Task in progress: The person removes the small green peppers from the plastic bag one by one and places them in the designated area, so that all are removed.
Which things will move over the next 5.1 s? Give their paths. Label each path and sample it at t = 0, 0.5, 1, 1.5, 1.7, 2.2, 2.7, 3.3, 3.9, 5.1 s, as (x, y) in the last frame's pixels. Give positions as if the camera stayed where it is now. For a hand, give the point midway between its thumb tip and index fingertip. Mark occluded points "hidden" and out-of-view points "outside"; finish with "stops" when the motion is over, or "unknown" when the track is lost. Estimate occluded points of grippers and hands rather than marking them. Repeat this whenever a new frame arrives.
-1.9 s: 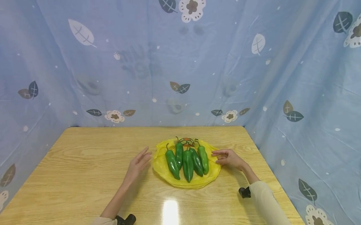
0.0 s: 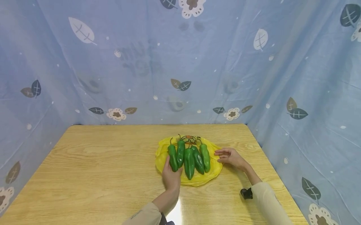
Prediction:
green pepper: (173, 157) (172, 155) (172, 155) (170, 154) (169, 152) (163, 147) (153, 147) (138, 147) (134, 142) (141, 130)
left hand: (175, 163) (173, 161) (172, 160) (170, 160) (170, 159) (165, 155) (155, 155) (140, 156) (136, 150) (141, 137)

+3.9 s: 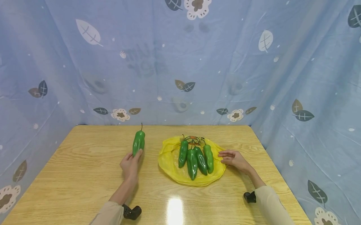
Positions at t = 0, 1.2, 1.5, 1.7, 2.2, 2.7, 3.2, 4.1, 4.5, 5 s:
green pepper: (138, 142) (145, 131) (147, 129) (147, 130) (145, 134) (146, 135) stops
left hand: (140, 150) (145, 138) (147, 135) (147, 136) (146, 139) (146, 141) (145, 142) (146, 144) (140, 142) (151, 147)

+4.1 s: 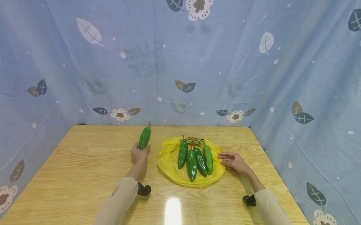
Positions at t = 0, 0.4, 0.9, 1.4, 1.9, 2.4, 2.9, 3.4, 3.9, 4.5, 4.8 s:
left hand: (145, 145) (140, 143) (151, 148) (172, 157) (184, 165) (183, 163) (179, 159) (181, 157) (183, 156) stops

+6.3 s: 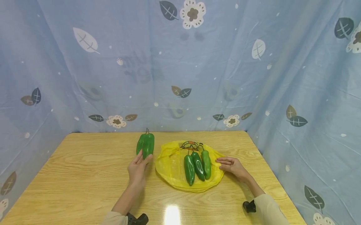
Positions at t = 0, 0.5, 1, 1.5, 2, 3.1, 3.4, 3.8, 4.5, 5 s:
green pepper: (148, 146) (133, 148) (122, 148) (119, 144) (120, 142) (130, 141) (131, 143) (133, 144) stops
left hand: (146, 153) (131, 155) (119, 155) (115, 152) (117, 148) (126, 146) (129, 148) (130, 149) (131, 150) (126, 152)

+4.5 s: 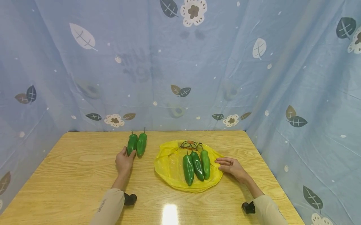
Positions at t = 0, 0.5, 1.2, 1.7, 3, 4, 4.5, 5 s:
left hand: (130, 150) (124, 152) (136, 155) (147, 158) (180, 168) (189, 169) (186, 168) (189, 171)

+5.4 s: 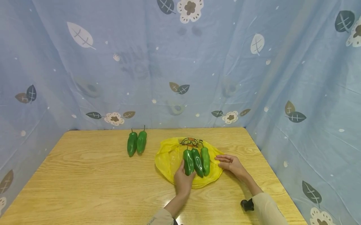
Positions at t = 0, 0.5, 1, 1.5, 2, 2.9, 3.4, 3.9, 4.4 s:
green pepper: (188, 162) (188, 161) (185, 160) (184, 156) (181, 142) (157, 137) (137, 136) (120, 135) (115, 137)
left hand: (190, 167) (188, 166) (186, 165) (186, 161) (182, 148) (156, 141) (137, 140) (119, 140) (114, 142)

